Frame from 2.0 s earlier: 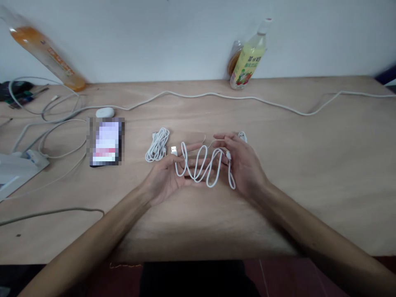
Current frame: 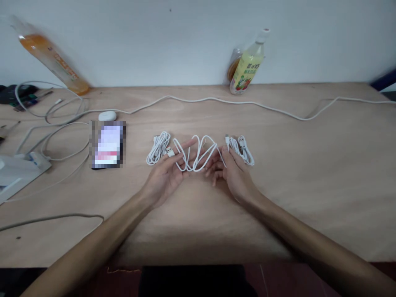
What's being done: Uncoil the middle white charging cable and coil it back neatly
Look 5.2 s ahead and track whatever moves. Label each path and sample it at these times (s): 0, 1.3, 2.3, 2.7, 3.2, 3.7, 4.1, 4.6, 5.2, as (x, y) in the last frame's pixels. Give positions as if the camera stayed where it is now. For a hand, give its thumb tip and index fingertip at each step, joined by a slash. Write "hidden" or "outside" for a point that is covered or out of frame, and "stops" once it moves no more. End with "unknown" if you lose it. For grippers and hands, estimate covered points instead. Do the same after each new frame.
left hand: (186, 151)/(195, 136) (184, 162)/(195, 142) (192, 161)/(206, 150) (185, 166)/(206, 144) (183, 162)/(201, 142) (179, 159)/(189, 155) (179, 159)/(197, 154) (176, 156)/(196, 145) (179, 157)/(199, 142)
right hand: (218, 142)/(212, 159) (208, 147)/(205, 157) (212, 146)/(208, 162) (212, 146)/(208, 162) (213, 145)/(207, 156) (213, 147)/(207, 151) (214, 148)/(212, 151) (211, 145)/(211, 159) (213, 146)/(210, 156)

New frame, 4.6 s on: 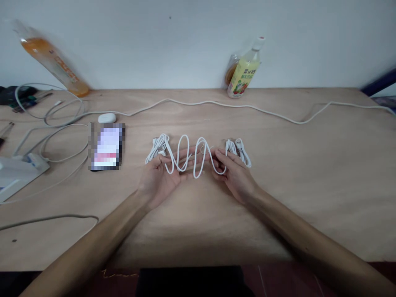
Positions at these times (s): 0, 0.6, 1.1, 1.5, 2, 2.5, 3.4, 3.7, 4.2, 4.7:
left hand: (176, 158)/(196, 147) (178, 160)/(198, 145) (180, 163)/(194, 154) (185, 166)/(201, 157) (185, 170)/(198, 166) (182, 164)/(199, 158) (182, 165)/(202, 155) (184, 167)/(199, 156) (193, 158)/(197, 157) (198, 170)/(202, 157)
right hand: (210, 148)/(210, 162) (211, 149)/(209, 159) (217, 144)/(214, 154) (221, 145)/(214, 153) (214, 148)/(208, 156) (211, 149)/(210, 154) (207, 150)/(209, 161) (206, 152)/(210, 161) (203, 153)/(206, 161) (202, 154)/(207, 161)

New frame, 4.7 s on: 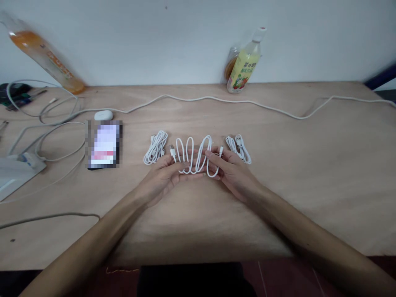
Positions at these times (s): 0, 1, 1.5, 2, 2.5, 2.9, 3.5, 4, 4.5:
left hand: (196, 167)/(201, 154) (194, 162)/(200, 152) (193, 161)/(199, 151) (193, 160)/(199, 145) (190, 156)/(193, 137) (187, 155)/(191, 137) (193, 159)/(198, 144) (193, 160)/(200, 152) (192, 159)/(198, 141)
right hand: (201, 150)/(206, 158) (201, 152)/(198, 160) (203, 153)/(197, 157) (203, 153)/(198, 156) (205, 152)/(207, 155) (206, 151)/(208, 154) (205, 151)/(203, 153) stops

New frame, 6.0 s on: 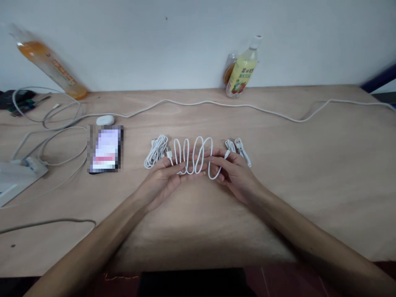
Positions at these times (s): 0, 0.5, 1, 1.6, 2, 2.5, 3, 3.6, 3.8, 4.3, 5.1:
white charging cable: (196, 157) (196, 157) (195, 158) (192, 159) (194, 166) (195, 169) (191, 190) (194, 186) (194, 186) (195, 182) (201, 180)
left hand: (191, 162)/(197, 142) (190, 162)/(195, 145) (188, 161)/(194, 140) (188, 161)/(195, 145) (192, 168)/(201, 168) (208, 180)/(203, 182) (208, 198)/(199, 193) (205, 182)/(204, 181) (205, 173)/(204, 179) (201, 169)/(209, 165) (197, 174)/(197, 188)
right hand: (205, 156)/(204, 159) (204, 157)/(203, 159) (209, 152)/(205, 159) (201, 159)/(199, 164) (195, 167)/(201, 177) (200, 170)/(209, 170) (194, 197)/(192, 188) (202, 175)/(192, 180) (203, 172)/(196, 177) (192, 181)/(194, 177) (199, 173)/(196, 178)

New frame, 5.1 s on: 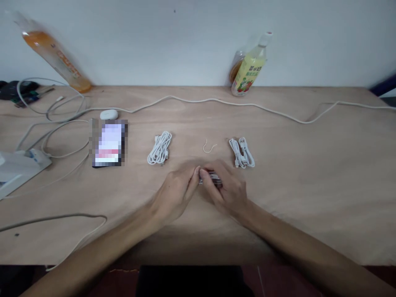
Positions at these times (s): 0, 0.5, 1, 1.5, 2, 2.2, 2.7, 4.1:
left hand: (201, 171)/(199, 185) (204, 171)/(202, 189) (205, 171)/(208, 185) (205, 176)/(209, 186) (210, 180)/(203, 176) (218, 186)/(207, 172) (205, 176)/(203, 181) (207, 179)/(205, 183)
right hand: (203, 170)/(199, 175) (210, 167)/(205, 179) (203, 172)/(201, 177) (209, 165)/(213, 184) (206, 163)/(214, 178) (202, 163)/(210, 178) (207, 161)/(213, 180) (207, 162)/(212, 183)

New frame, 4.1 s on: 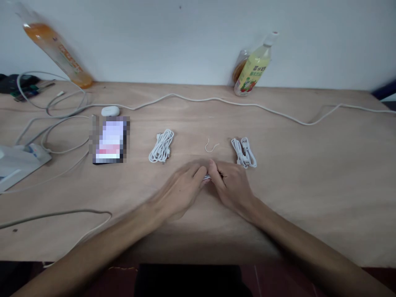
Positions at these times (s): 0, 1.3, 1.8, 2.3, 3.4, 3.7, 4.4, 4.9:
white charging cable: (207, 177) (210, 178) (207, 177) hidden (210, 179) (210, 176) (214, 180) (207, 176)
left hand: (209, 178)/(206, 182) (214, 180)/(207, 176) (210, 178)/(206, 185) (204, 174)/(210, 167) (208, 178)/(214, 187) (213, 180)/(208, 183) (208, 176)/(208, 179) (208, 176)/(204, 176)
right hand: (209, 161)/(214, 183) (205, 161)/(219, 181) (208, 162)/(213, 183) (207, 156)/(221, 182) (207, 162)/(216, 183) (209, 154)/(224, 179) (205, 161)/(219, 185) (208, 163)/(209, 181)

